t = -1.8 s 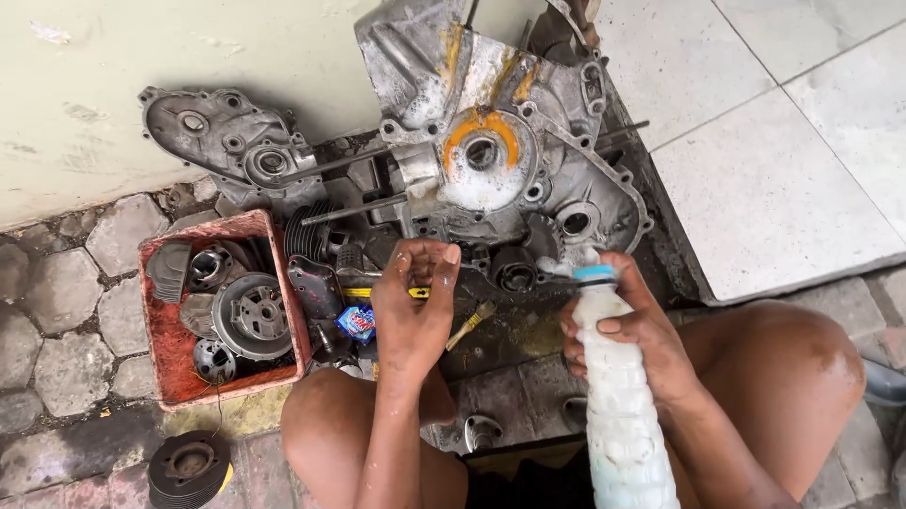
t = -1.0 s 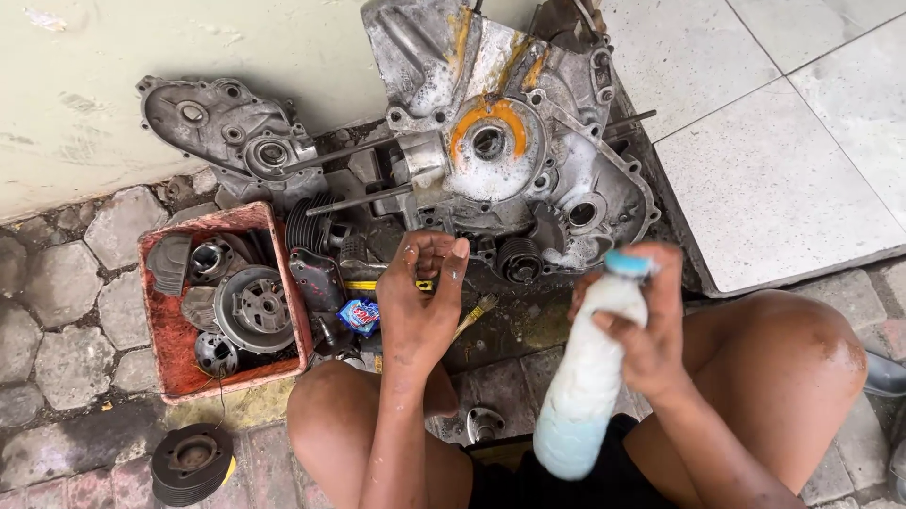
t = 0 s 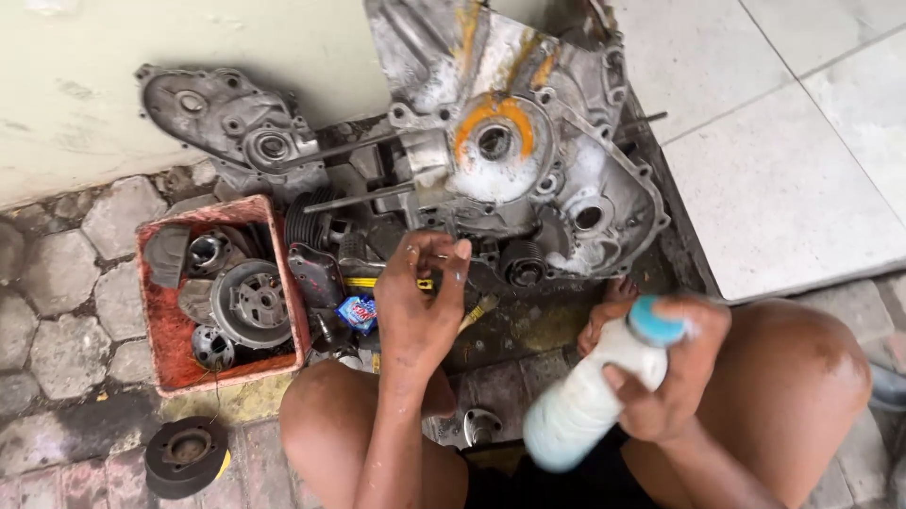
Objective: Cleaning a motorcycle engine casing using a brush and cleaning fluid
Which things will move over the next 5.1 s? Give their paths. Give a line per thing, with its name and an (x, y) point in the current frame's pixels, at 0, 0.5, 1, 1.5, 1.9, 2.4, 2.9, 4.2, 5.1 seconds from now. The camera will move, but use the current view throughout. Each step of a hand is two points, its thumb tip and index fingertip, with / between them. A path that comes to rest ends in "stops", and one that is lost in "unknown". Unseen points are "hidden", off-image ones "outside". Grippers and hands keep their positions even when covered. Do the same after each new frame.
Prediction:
white plastic bottle with blue cap: (595, 389) (604, 401) (569, 417) (633, 386) (608, 389) (594, 374) (621, 365) (481, 317) (476, 303)
left hand: (463, 248)/(451, 251) (459, 234)/(452, 240) (454, 245)/(441, 246) (458, 246)/(447, 253) (471, 242)/(457, 245) (463, 243)/(450, 243) (593, 413)/(591, 309) (487, 337)/(475, 305) (458, 322)/(456, 302)
right hand: (607, 369)/(659, 320) (594, 332)/(591, 269) (552, 367)/(549, 307) (674, 320)/(701, 265) (628, 302)/(635, 266) (605, 308)/(618, 258) (647, 352)/(702, 292) (463, 336)/(465, 308) (470, 326)/(485, 281)

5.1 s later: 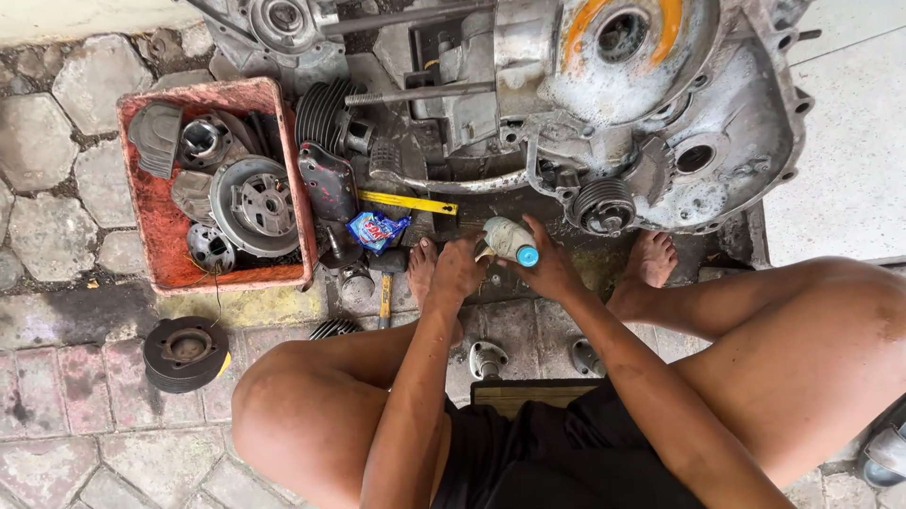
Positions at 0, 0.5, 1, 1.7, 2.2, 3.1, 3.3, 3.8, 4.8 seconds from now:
white plastic bottle with blue cap: (510, 240) (505, 219) (502, 216) (515, 243) (519, 249) (507, 224) (498, 219) (485, 220) (487, 211)
paintbrush with black-tipped wooden handle: (495, 252) (495, 252) (495, 252) (495, 252) (495, 252) (525, 251) (531, 250) hidden hidden
left hand: (484, 258)/(484, 235) (484, 277)/(477, 269) (482, 273)/(476, 270) (450, 260)/(453, 259) (465, 256)/(424, 230) (514, 241)/(510, 210) (512, 228)/(505, 211) (494, 240)/(478, 219) (491, 224)/(476, 212)
right hand: (500, 265)/(523, 217) (504, 231)/(518, 208) (500, 226)/(515, 198) (510, 270)/(527, 267) (509, 266)/(489, 245) (528, 268)/(521, 263) (539, 267)/(536, 251) (533, 241)/(550, 224) (537, 230)/(552, 218)

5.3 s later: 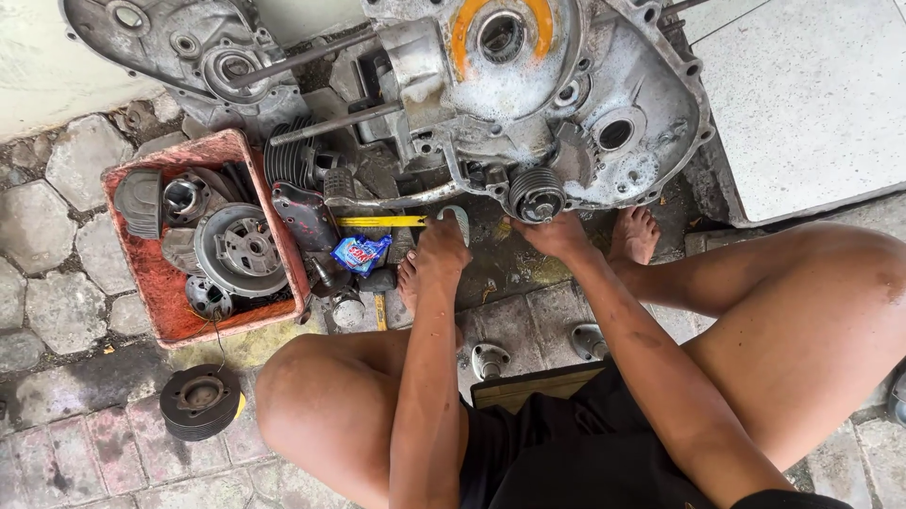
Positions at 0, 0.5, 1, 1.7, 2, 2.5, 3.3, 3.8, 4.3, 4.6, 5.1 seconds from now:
white plastic bottle with blue cap: (453, 223) (477, 275) (473, 256) (464, 260) stops
paintbrush with black-tipped wooden handle: hidden hidden hidden (576, 276) (759, 139) (575, 102) (514, 107) (488, 100) (519, 79) (542, 109) (508, 125)
left hand: (459, 260)/(446, 229) (478, 268)/(469, 257) (461, 254)/(458, 244) (467, 251)/(448, 224) (451, 155)/(344, 22) (458, 157)/(355, 18) (458, 147)/(355, 6) (453, 146)/(355, 5) (465, 145)/(356, 6) (470, 143)/(351, 4) (468, 137)/(356, 6)
right hand: (517, 228)/(525, 210) (515, 227)/(523, 208) (506, 224)/(523, 214) (563, 282)/(568, 280) (667, 137)/(688, 93) (553, 108)/(534, 81) (498, 129)/(486, 86) (481, 99)/(464, 102) (497, 83)/(496, 73) (503, 124)/(497, 97) (483, 116)/(483, 119)

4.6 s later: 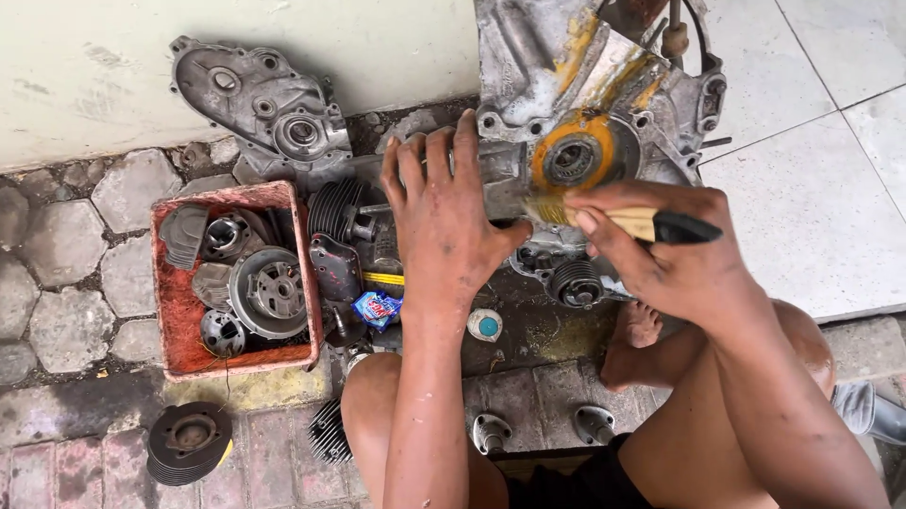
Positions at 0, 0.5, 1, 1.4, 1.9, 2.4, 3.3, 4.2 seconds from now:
paintbrush with black-tipped wooden handle: (623, 221) (590, 226) (603, 226) (580, 249) (680, 170) (783, 109) (700, 123) (651, 186)
right hand: (581, 223)/(576, 201) (567, 216)/(560, 216) (576, 217)/(565, 217) (550, 245)/(548, 227) (658, 159)/(666, 136) (728, 120)/(714, 125) (713, 119)/(692, 102) (651, 172)/(631, 162)

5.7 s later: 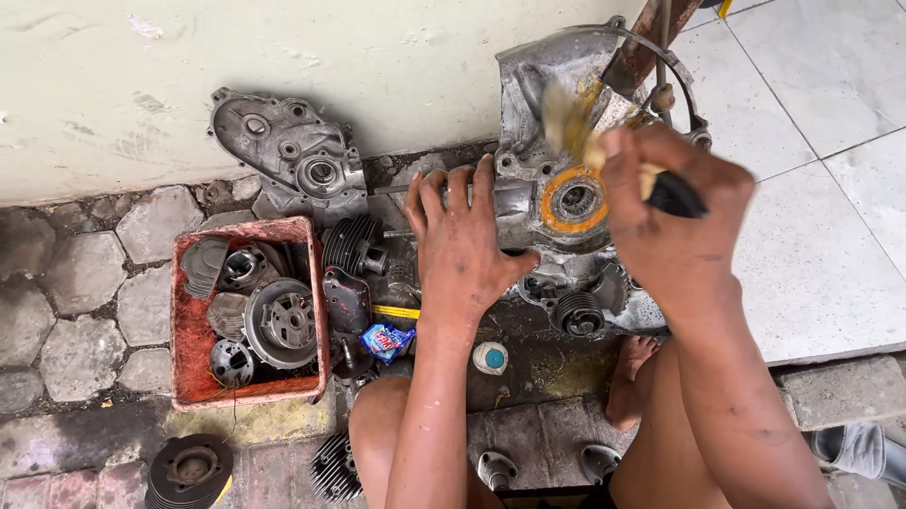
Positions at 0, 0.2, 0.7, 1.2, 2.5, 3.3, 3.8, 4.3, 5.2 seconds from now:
paintbrush with black-tipped wooden handle: (623, 163) (627, 151) (605, 51) (634, 86) (639, 130) (676, 65) (611, 143) (636, 163) (604, 206)
right hand: (616, 136)/(605, 157) (604, 117)/(602, 160) (558, 8)/(575, 38) (602, 50)/(630, 93) (617, 115)/(622, 123) (671, 30)/(653, 53) (604, 126)/(593, 152) (629, 144)/(621, 175) (600, 195)/(592, 218)

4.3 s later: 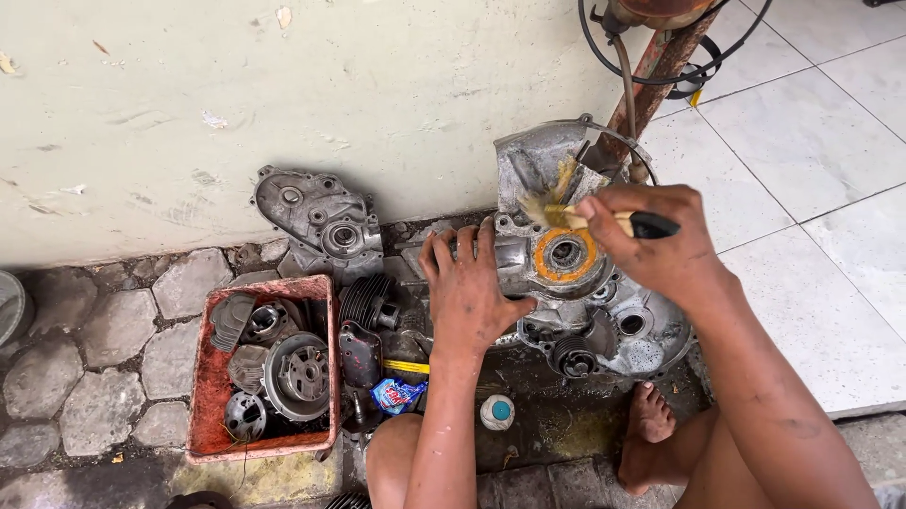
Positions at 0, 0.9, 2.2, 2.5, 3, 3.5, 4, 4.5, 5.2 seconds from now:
paintbrush with black-tipped wooden handle: (602, 219) (579, 253) (583, 289) (652, 211) (690, 208) (719, 237) (749, 228) (737, 242) (692, 351)
right hand: (593, 204)/(591, 228) (575, 244)/(571, 264) (574, 287)/(572, 296) (635, 203)/(636, 202) (681, 192)/(671, 197) (703, 220)/(716, 245) (726, 217)/(721, 213) (718, 225)/(713, 243) (664, 353)/(672, 365)

